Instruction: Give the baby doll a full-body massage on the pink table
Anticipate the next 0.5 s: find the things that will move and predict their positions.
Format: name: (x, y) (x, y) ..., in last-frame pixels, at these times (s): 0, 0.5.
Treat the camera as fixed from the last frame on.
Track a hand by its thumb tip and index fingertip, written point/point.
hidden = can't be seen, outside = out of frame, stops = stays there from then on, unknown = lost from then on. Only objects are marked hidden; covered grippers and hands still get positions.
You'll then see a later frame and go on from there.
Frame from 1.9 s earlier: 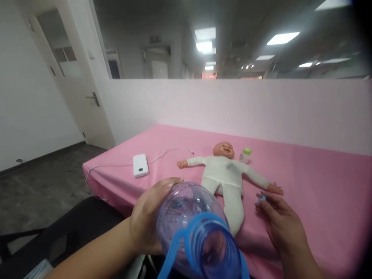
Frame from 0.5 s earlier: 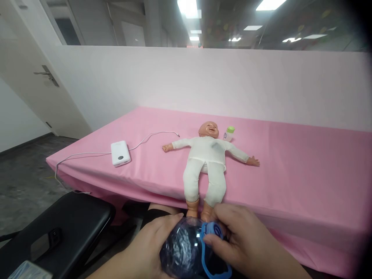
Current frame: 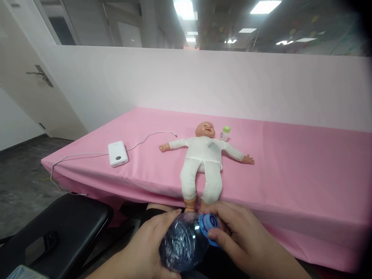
large clear blue water bottle: (185, 243) (193, 249)
blue bottle cap: (211, 224) (224, 236)
left hand: outside/(183, 213) outside/(192, 217)
right hand: (207, 229)/(207, 224) (223, 248)/(213, 223)

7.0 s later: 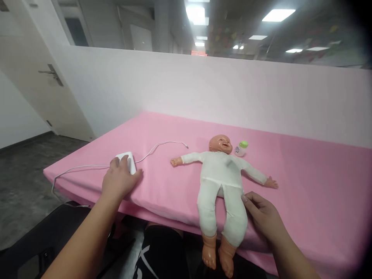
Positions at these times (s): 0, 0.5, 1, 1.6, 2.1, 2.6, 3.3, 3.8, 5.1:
white power bank: (127, 164) (126, 165) (141, 156) (150, 155) (144, 151) (145, 152) (149, 153) (150, 154) (141, 152)
white charging cable: (90, 167) (90, 167) (90, 167) (161, 143) (160, 149) (163, 147) (124, 163) (120, 163) (115, 168)
left hand: (141, 167)/(126, 156) (137, 164)/(127, 153) (145, 149)/(140, 142) (152, 147)/(156, 149) (143, 143)/(147, 143) (144, 145)/(146, 145) (147, 145)/(149, 149) (146, 145)/(141, 145) (138, 144)/(132, 146)
right hand: (242, 197)/(243, 206) (242, 191)/(243, 197) (187, 152)/(186, 151) (169, 163)/(176, 152) (186, 141)/(184, 141) (200, 130)/(201, 128) (158, 160)/(159, 162) (160, 156)/(164, 161) (160, 159)/(163, 161)

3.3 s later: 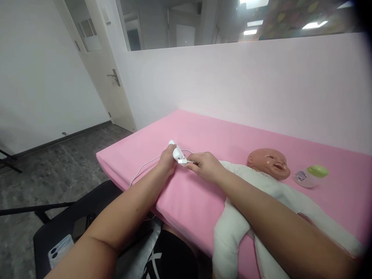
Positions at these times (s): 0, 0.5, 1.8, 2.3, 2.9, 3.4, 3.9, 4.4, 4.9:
white power bank: (177, 153) (177, 153) (169, 150) (167, 149) (170, 149) (170, 147) (172, 146) (174, 145) (175, 147)
white charging cable: (153, 160) (150, 160) (145, 163) (143, 165) (142, 171) stops
left hand: (176, 145)/(178, 149) (176, 145)/(170, 143) (168, 142)/(163, 143) (166, 143)/(162, 142) (161, 140)/(167, 141) (161, 141)/(167, 139) (164, 141)/(167, 138) (167, 141)/(169, 138) (174, 146)/(174, 144)
right hand: (186, 165)/(187, 166) (189, 161)/(193, 167) (188, 163)/(191, 166) (187, 162)/(191, 167) (186, 163)/(190, 171) (187, 163)/(192, 171) (190, 158)/(192, 166) (191, 158)/(192, 165) (190, 157)/(192, 151)

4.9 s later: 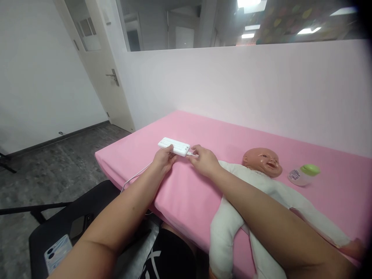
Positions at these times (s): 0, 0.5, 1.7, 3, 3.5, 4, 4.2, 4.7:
white power bank: (174, 146) (182, 147) (174, 144) (174, 147) stops
white charging cable: (142, 170) (144, 170) (179, 154) (179, 154) (144, 172) (144, 172) (123, 166) (119, 180)
left hand: (173, 146)/(173, 144) (173, 144)/(177, 147) (167, 141)/(164, 141) (141, 218)/(139, 222) (151, 208)/(149, 215) (150, 212)/(144, 220) (133, 218)/(129, 224) (114, 233)/(108, 239)
right hand: (189, 156)/(191, 151) (190, 155)/(190, 154) (202, 150)/(202, 144) (200, 155)/(198, 153) (194, 160)/(191, 160) outside unknown

